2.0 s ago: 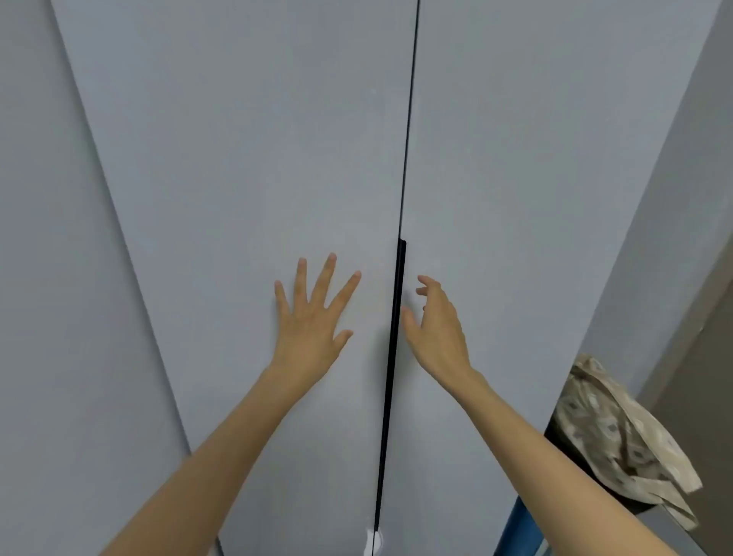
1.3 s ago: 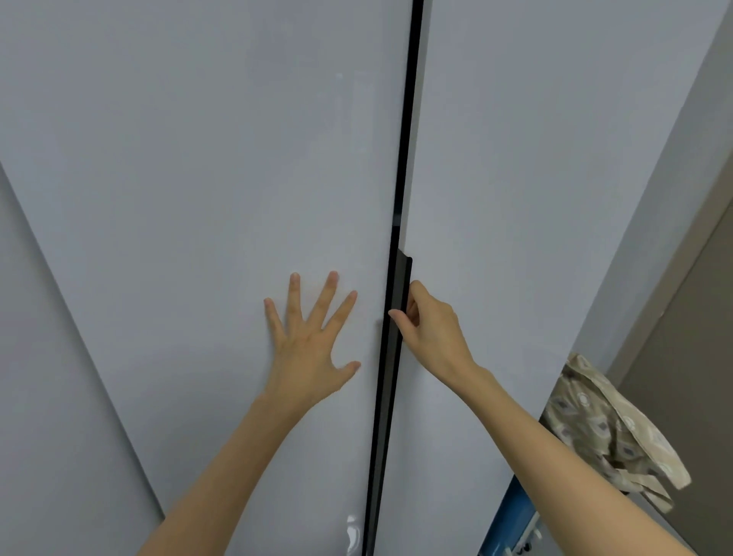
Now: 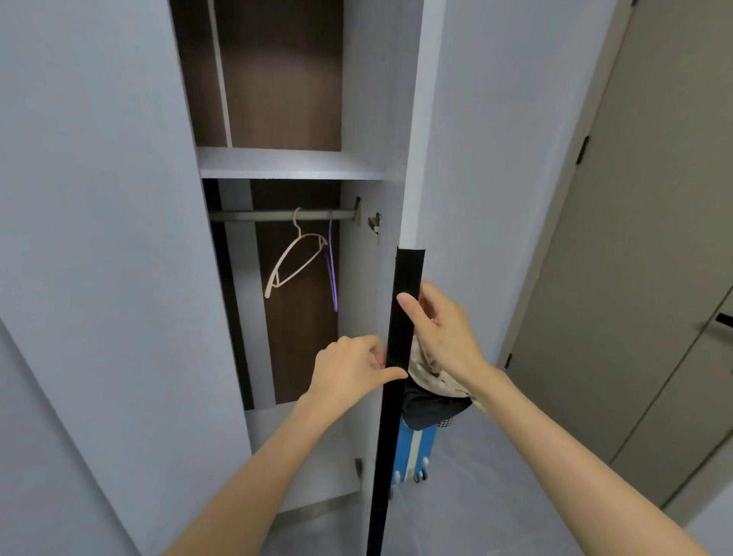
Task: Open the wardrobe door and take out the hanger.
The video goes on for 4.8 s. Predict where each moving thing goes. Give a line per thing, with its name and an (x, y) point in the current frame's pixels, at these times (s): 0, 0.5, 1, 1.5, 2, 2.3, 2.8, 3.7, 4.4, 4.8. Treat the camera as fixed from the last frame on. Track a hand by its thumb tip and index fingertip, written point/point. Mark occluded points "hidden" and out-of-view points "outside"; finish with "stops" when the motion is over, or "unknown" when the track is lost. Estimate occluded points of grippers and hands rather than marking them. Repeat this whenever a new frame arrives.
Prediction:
grey wardrobe door with black handle: (399, 264) (421, 266) (388, 274) stops
plain grey wardrobe door: (109, 264) (109, 264) (109, 264) (109, 264) (109, 264) (113, 246) (111, 260) outside outside outside
left hand: (406, 368)/(379, 362) (468, 360)/(441, 355) (380, 347)/(377, 332) (197, 322)/(155, 294) (224, 277)/(168, 247) (230, 277)/(166, 249) (215, 300)/(147, 267) outside outside outside
right hand: (400, 293)/(422, 318) (475, 291)/(488, 315) (443, 315)/(438, 321) (256, 269)/(250, 260) (200, 224)/(209, 203) (199, 213)/(205, 208) (177, 231)/(186, 224) outside outside outside

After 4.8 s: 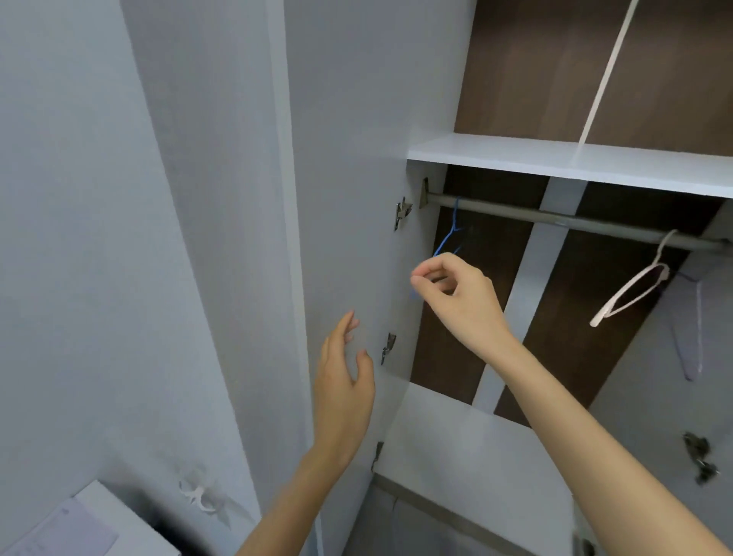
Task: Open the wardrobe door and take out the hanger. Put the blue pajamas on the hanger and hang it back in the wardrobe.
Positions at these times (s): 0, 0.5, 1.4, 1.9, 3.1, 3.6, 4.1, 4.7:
pink plastic hanger: (633, 289) (633, 289) (643, 295) (668, 309) outside hidden hidden hidden
left hand: (363, 348)/(355, 310) (514, 315)/(522, 284) (579, 280)/(581, 261) (604, 280)/(604, 259) outside unknown
right hand: (414, 278)/(412, 279) (613, 300)/(615, 293) (641, 274)/(643, 278) (673, 292)/(662, 291) outside unknown

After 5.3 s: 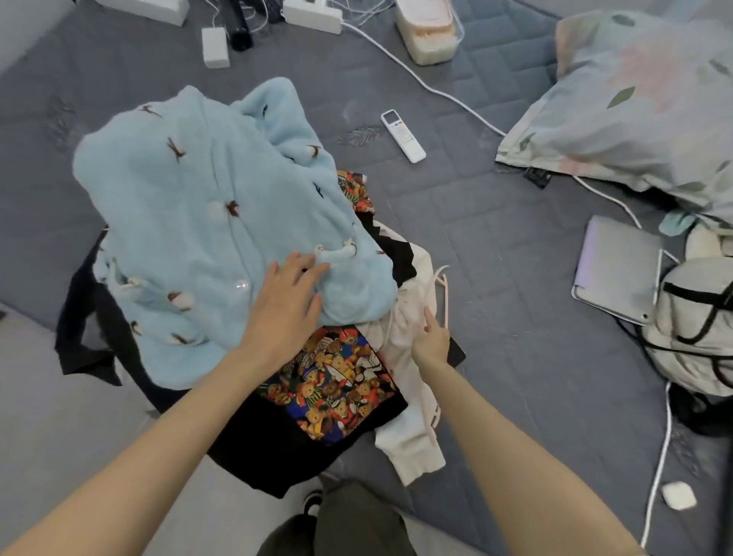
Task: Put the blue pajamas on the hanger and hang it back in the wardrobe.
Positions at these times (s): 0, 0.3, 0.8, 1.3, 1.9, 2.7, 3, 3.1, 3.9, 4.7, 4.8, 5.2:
pink plastic hanger: (442, 321) (437, 306) (437, 306) (437, 306) (437, 306) (437, 306) (437, 306) (437, 306) (437, 306) (437, 306) (440, 350) (459, 361)
light blue fleece pajama top: (229, 224) (229, 224) (240, 239) (228, 261) (243, 319) (246, 319) (239, 333) (238, 332) (254, 333) (254, 319) stops
left hand: (314, 291)/(321, 264) (268, 284)/(273, 246) (152, 239)/(122, 215) (144, 360)/(143, 326) (166, 432)/(168, 392) (162, 285)/(157, 248) (151, 359)/(143, 329) (155, 357)/(138, 318) (255, 264)/(216, 235) (320, 357)/(344, 329) (320, 356)/(342, 330) (332, 364)/(348, 331)
right hand: (422, 337)/(426, 307) (390, 305)/(388, 284) (258, 216)/(283, 163) (216, 284)/(216, 257) (252, 370)/(258, 348) (235, 311)/(240, 261) (225, 316)/(241, 289) (240, 269)/(226, 232) (326, 304)/(323, 286) (401, 389)/(407, 377) (397, 395)/(400, 384) (451, 380)/(440, 381)

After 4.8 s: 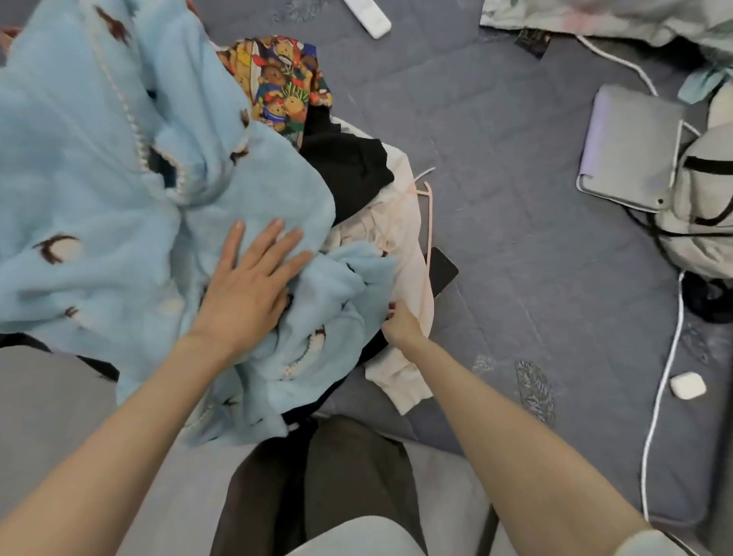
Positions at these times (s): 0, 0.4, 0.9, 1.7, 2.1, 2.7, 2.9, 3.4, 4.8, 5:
pink plastic hanger: (427, 264) (448, 270) (430, 184) (455, 209) (335, 242) (354, 51) (365, 75) (366, 94) (71, 124) outside
light blue fleece pajama top: (183, 235) (183, 235) (183, 235) (183, 235) (183, 235) (187, 251) (196, 251) (198, 241) (113, 247) (106, 250)
left hand: (277, 285)/(301, 250) (292, 292)/(307, 250) (336, 202)/(312, 110) (364, 130)/(356, 142) (216, 209)/(234, 231) (105, 136)/(43, 119) (178, 134)/(82, 128) (72, 118)/(76, 129) outside outside
right hand: (383, 322)/(386, 310) (442, 295)/(429, 299) (528, 208)/(504, 214) (642, 215)/(604, 261) (330, 183)/(315, 256) outside outside outside/(363, 1) outside (17, 74)/outside

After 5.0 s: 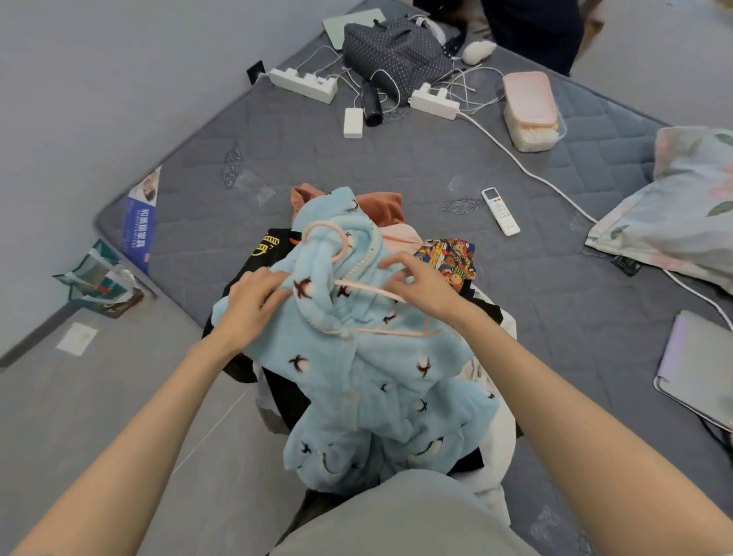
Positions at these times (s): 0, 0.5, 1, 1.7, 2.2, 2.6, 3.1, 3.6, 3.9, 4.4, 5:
pink plastic hanger: (349, 287) (333, 295) (354, 291) (370, 310) (391, 297) (418, 311) (412, 337) (400, 334) (388, 349) (405, 326) (357, 323)
light blue fleece pajama top: (355, 350) (359, 360) (365, 368) (367, 368) (373, 371) (384, 372) (379, 377) (376, 377) (376, 382) (376, 381) (371, 374)
left hand: (291, 283)/(294, 295) (268, 295)/(281, 299) (297, 280)/(308, 256) (366, 302)/(374, 299) (361, 293)/(381, 285) (413, 311)/(406, 308) (417, 329)/(430, 329) (400, 329)/(401, 340) (382, 343)/(387, 349) (406, 319)/(404, 325) (432, 333)/(413, 341)
right hand: (387, 283)/(378, 267) (409, 305)/(404, 293) (422, 319)/(416, 308) (419, 347)/(434, 330) (468, 323)/(462, 318) (505, 309)/(500, 311) (492, 330)/(491, 332) (436, 356)/(436, 350) (427, 371)/(423, 360) (480, 339)/(483, 342) (483, 344)/(491, 345)

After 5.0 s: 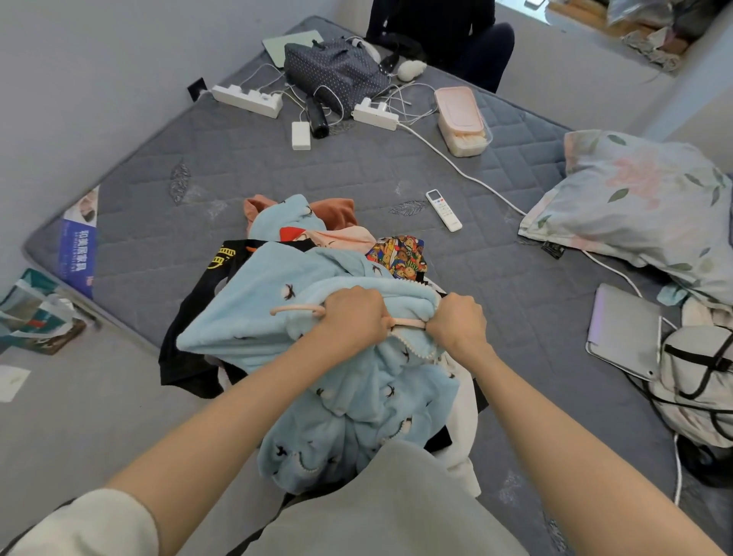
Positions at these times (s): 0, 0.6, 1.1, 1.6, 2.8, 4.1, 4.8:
pink plastic hanger: (321, 311) (313, 314) (311, 306) (283, 287) (238, 310) hidden hidden
light blue fleece pajama top: (338, 361) (352, 363) (353, 361) (335, 361) (276, 422) hidden hidden
left hand: (390, 312)/(374, 322) (408, 308)/(367, 315) (392, 304)/(366, 316) (339, 288)/(347, 288) (196, 229)/(216, 262) unknown
right hand: (436, 320)/(443, 319) (419, 311)/(437, 312) (426, 299)/(437, 301) (357, 285)/(361, 286) (296, 302)/(278, 263) unknown

